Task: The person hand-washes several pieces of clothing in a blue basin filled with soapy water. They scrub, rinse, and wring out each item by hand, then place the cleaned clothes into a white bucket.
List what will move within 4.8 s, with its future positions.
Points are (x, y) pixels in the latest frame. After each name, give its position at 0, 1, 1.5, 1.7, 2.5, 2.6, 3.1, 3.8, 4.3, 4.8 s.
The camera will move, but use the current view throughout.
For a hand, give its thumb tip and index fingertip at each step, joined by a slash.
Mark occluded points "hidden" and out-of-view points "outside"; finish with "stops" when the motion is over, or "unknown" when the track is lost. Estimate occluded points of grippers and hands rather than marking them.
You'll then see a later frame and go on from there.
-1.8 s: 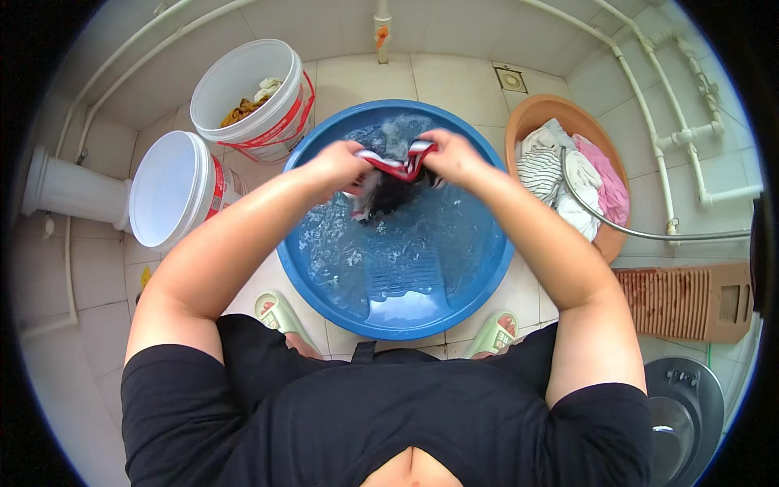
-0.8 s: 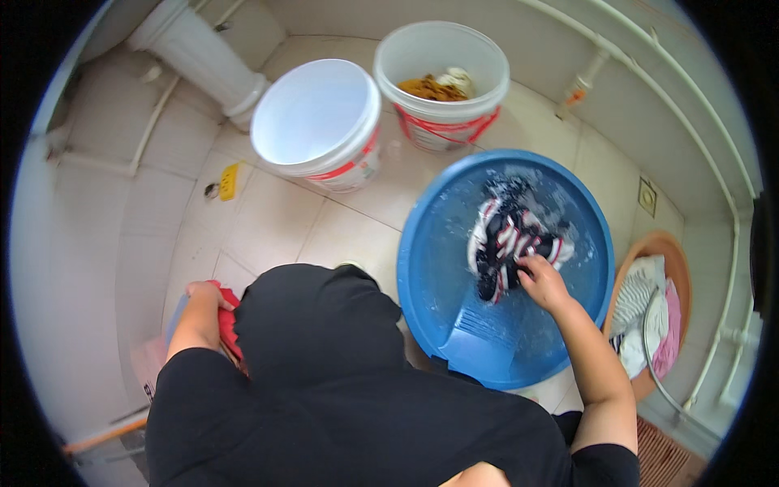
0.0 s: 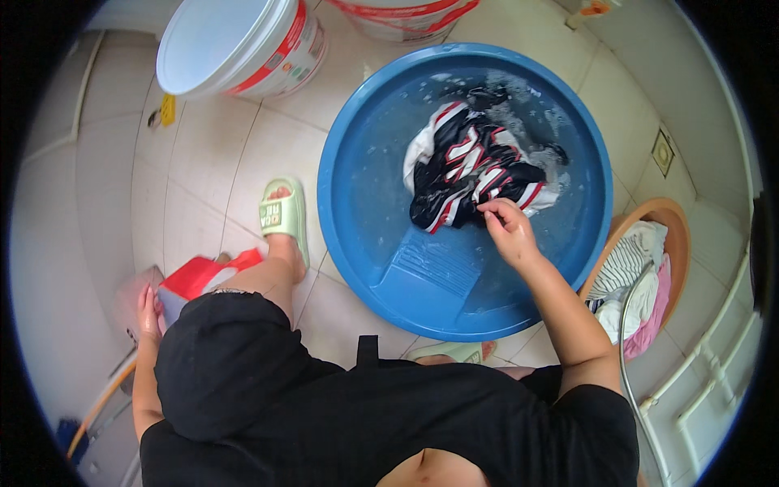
black, white and red jersey: (477, 168) (484, 161) (498, 182) (512, 196) (689, 318) (597, 240) (507, 174) (525, 232) hidden (559, 171)
small red stool: (204, 280) (332, 336) (360, 345) (365, 347) stops
left hand: (147, 289)/(155, 287) (283, 222)/(295, 235) (277, 232)/(284, 240) (250, 215)/(254, 219) unknown
right hand: (488, 214)/(483, 208) (442, 202)/(476, 170) (498, 241)/(505, 231) (550, 245)/(550, 236) unknown

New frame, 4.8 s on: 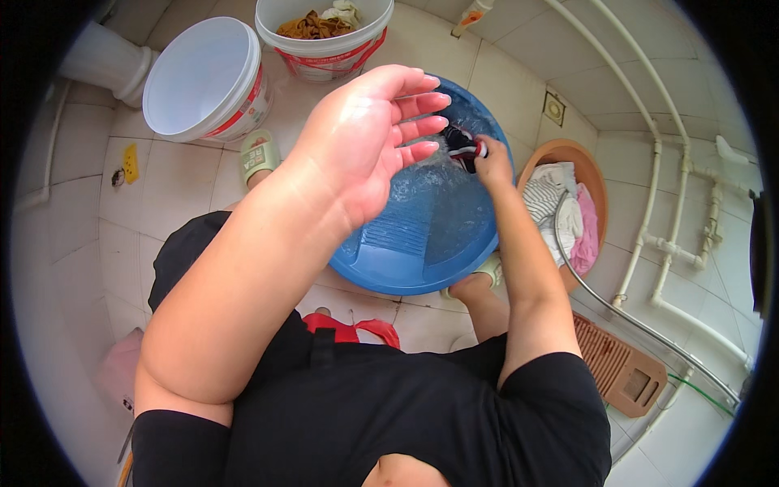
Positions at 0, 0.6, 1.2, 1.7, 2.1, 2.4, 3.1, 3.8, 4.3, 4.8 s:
black, white and red jersey: (460, 144) (453, 177) (632, 166) (486, 159) (515, 218) (510, 143) (476, 202) (472, 208) (461, 226) (453, 148)
left hand: (414, 73)/(432, 85) (470, 104)/(474, 114) (441, 187)/(426, 120) (475, 144)/(479, 120) (520, 230)/(546, 209) (469, 70)/(496, 79) (513, 147)/(512, 120) (465, 145)/(476, 153) (473, 152)/(491, 174) (411, 52)/(425, 63)
right hand: (480, 156)/(481, 138) (453, 216)/(455, 210) (746, 269)/(757, 234) (553, 182)/(539, 173) (533, 189)/(486, 156) (551, 172)/(527, 152) (525, 198)/(451, 196) (526, 201)/(523, 200) (497, 240)/(510, 240) (501, 164)/(494, 163)

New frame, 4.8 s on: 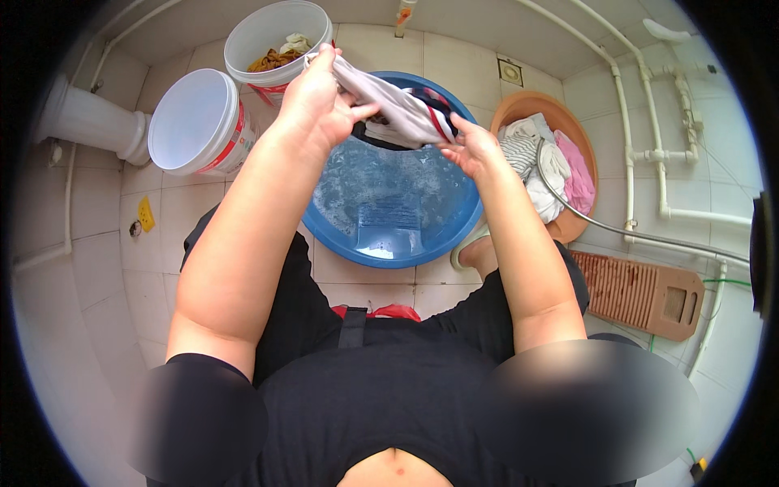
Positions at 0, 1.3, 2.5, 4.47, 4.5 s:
black, white and red jersey: (396, 110) (436, 148) (428, 164) (459, 117) (454, 102)
left hand: (326, 46)/(345, 52) (341, 51)/(362, 56) (338, 59)/(357, 65) (400, 101)/(451, 89) (388, 77)/(443, 77)
right hand: (449, 115)/(447, 120) (437, 122)/(438, 115) (431, 182)/(436, 175) (472, 94)/(429, 86) (473, 91)/(431, 82)

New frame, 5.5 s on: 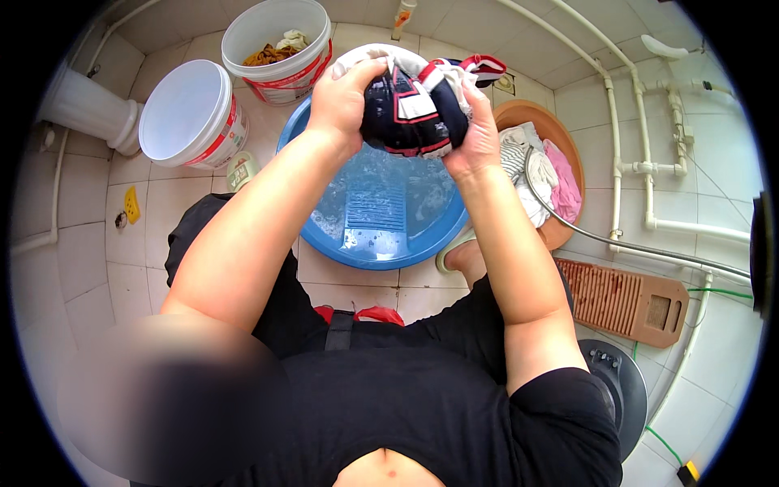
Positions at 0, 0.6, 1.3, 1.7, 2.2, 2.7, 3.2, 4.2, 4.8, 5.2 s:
black, white and red jersey: (408, 103) (403, 150) (415, 90) (289, 40) stops
black-and-white striped shirt: (512, 159) (512, 159) (512, 159) (512, 159) (512, 159) (505, 161) (519, 120) (409, 136) (423, 178) (456, 78)
left hand: (382, 62)/(389, 57) (409, 110)/(421, 123) (358, 59)/(330, 60) (342, 52)/(324, 67) (390, 84)/(403, 98) (414, 99)/(426, 112) (408, 99)/(423, 113) (361, 71)/(378, 79) (343, 57)/(360, 61) (334, 43)/(354, 46)
right hand: (470, 82)/(445, 72) (422, 138)/(431, 136) (435, 76)/(410, 63) (347, 22)/(353, 25) (509, 161)/(512, 157) (505, 175)/(498, 162) (540, 140)/(544, 133) (387, 163)/(398, 134) (427, 158)/(435, 164) (557, 58)/(542, 52)

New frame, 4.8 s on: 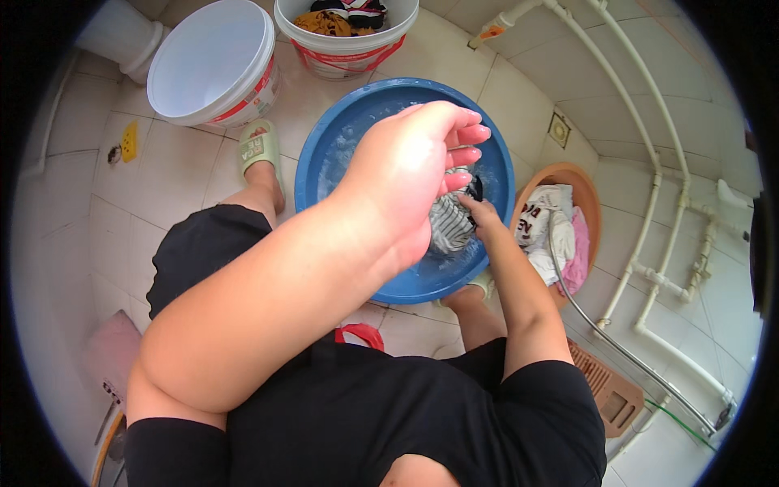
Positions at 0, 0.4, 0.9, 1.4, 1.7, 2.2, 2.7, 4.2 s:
black-and-white striped shirt: (453, 219) (570, 233) (490, 179) (439, 186) (455, 169) (450, 159) (442, 202) (493, 265)
left hand: (460, 112)/(475, 122) (470, 102)/(490, 116) (422, 71)/(449, 84) (414, 81)/(442, 92) (430, 96)/(453, 108) (426, 105)/(451, 118) (436, 110)/(462, 124) (480, 89)/(493, 101)
right hand: (462, 195)/(466, 198) (662, 222)/(652, 202) (549, 144)/(551, 136) (419, 182)/(414, 155) (425, 174)/(446, 157) (416, 208)/(423, 180) (427, 164)/(445, 143) (559, 211)/(561, 188)

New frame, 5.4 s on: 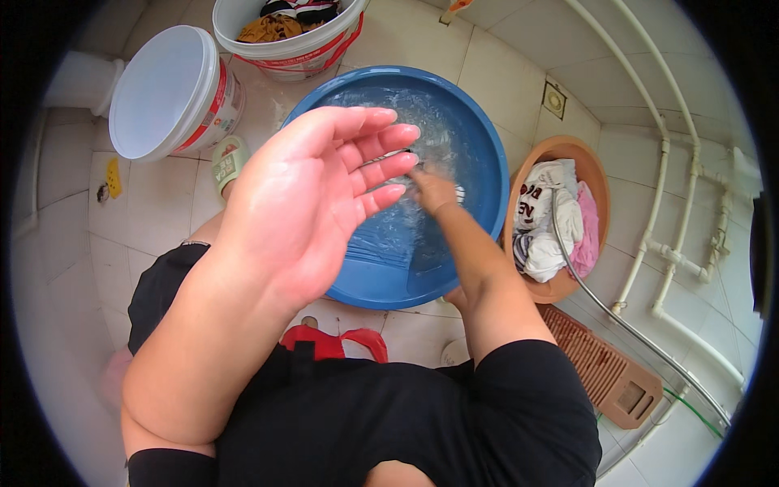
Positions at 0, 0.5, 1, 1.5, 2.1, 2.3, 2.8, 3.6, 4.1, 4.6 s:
black-and-white striped shirt: (436, 170) (440, 168) (450, 204) (620, 205) (434, 163) (436, 176) (442, 191) (681, 318) (461, 170) (479, 219)
left hand: (353, 108)/(389, 117) (376, 110)/(412, 121) (364, 91)/(402, 102) (335, 77)/(378, 85) (320, 89)/(362, 96) (342, 98)/(372, 110) (371, 99)/(405, 114) (461, 245)/(485, 140) (452, 182)/(474, 152) (419, 168)/(468, 158)
right hand: (413, 194)/(406, 173) (440, 195)/(444, 190) (476, 197)/(487, 174) unknown

